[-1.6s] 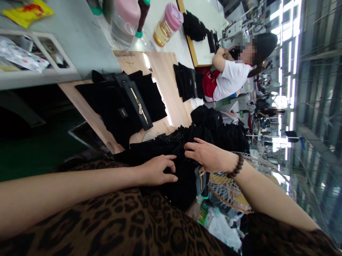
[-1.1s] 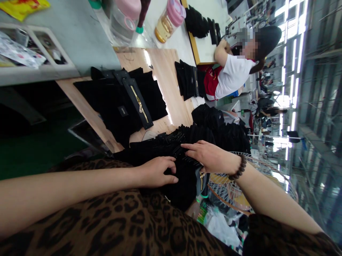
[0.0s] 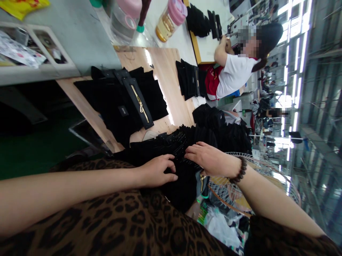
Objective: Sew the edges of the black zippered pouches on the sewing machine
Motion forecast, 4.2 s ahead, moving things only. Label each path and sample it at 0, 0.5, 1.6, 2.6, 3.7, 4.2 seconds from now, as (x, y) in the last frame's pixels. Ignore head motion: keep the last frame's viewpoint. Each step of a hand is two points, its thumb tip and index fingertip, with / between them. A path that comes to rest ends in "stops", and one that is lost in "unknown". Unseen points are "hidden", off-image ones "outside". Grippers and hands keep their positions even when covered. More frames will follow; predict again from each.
stack of black zippered pouch panels: (181, 184) (181, 184) (181, 184) (188, 186) (194, 191) (266, 212)
left hand: (175, 179)/(175, 175) (175, 178)/(175, 173) (177, 182)/(179, 175) (195, 186)/(193, 165) (194, 177)/(193, 151) (233, 175)/(238, 159)
right hand: (199, 171)/(185, 158) (199, 171)/(183, 157) (200, 171)/(185, 159) (209, 177)/(192, 164) (215, 178)/(227, 157) unknown

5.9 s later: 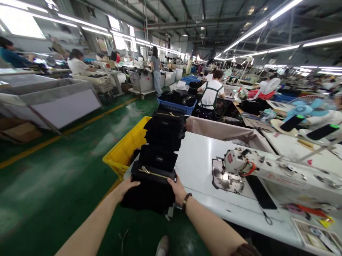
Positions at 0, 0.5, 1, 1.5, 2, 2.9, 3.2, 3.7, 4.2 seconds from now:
stack of black zippered pouch panels: (151, 183) (150, 174) (156, 164) hidden hidden hidden hidden hidden hidden
left hand: (143, 181)/(143, 177) (138, 172)/(136, 168) unknown

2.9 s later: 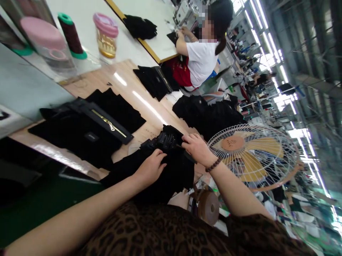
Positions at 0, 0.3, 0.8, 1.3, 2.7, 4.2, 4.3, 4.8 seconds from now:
left hand: (164, 163)/(168, 156) (163, 164)/(168, 159) (162, 162)/(167, 158) (162, 162)/(167, 158) (156, 164)/(161, 161) (158, 165)/(158, 166) (157, 165)/(158, 166) (159, 166)/(161, 166)
right hand: (183, 146)/(182, 149) (180, 148)/(177, 151) (178, 145)/(177, 147) (176, 144)/(175, 144) (177, 147)/(174, 148) (181, 147)/(175, 147) (180, 147)/(170, 144) (180, 147)/(169, 141)

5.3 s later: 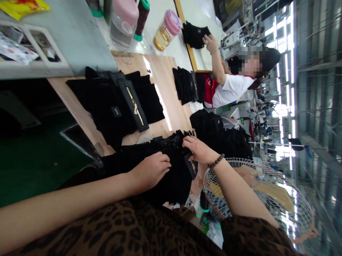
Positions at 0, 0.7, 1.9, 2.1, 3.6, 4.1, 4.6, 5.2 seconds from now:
stack of black zippered pouch panels: (171, 183) (171, 183) (171, 183) (171, 183) outside hidden hidden hidden
right hand: (190, 158)/(183, 149) (189, 159)/(183, 149) (190, 161)/(181, 145) (189, 160)/(181, 149) outside unknown

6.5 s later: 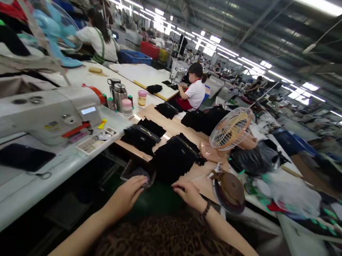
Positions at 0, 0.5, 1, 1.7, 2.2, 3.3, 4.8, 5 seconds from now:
left hand: (143, 188)/(149, 181) (168, 143)/(170, 141) (168, 145)/(169, 143) (167, 144)/(169, 142) (168, 145)/(169, 143) (166, 144)/(170, 142) stops
right hand: (175, 188)/(170, 187) (187, 142)/(179, 139) (184, 138)/(176, 135) (183, 137)/(179, 136) (183, 137)/(174, 134) (180, 136)/(176, 138) stops

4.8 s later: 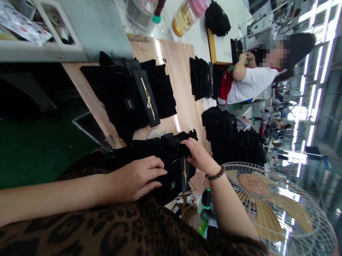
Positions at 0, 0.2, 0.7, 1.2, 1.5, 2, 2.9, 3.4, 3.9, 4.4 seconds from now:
left hand: (159, 182)/(169, 176) (160, 182)/(170, 177) (159, 182)/(168, 176) (158, 184)/(168, 179) (159, 184)/(169, 179) (157, 162)/(161, 157) (159, 170)/(159, 164) (161, 172)/(163, 167) (161, 170)/(163, 166) (159, 163)/(159, 155)
right hand: (190, 157)/(180, 148) (189, 155)/(179, 151) (189, 156)/(179, 149) (188, 157)/(179, 151) (188, 157)/(178, 151) (191, 161)/(179, 152) (186, 159)/(176, 148) (186, 162)/(176, 149) stops

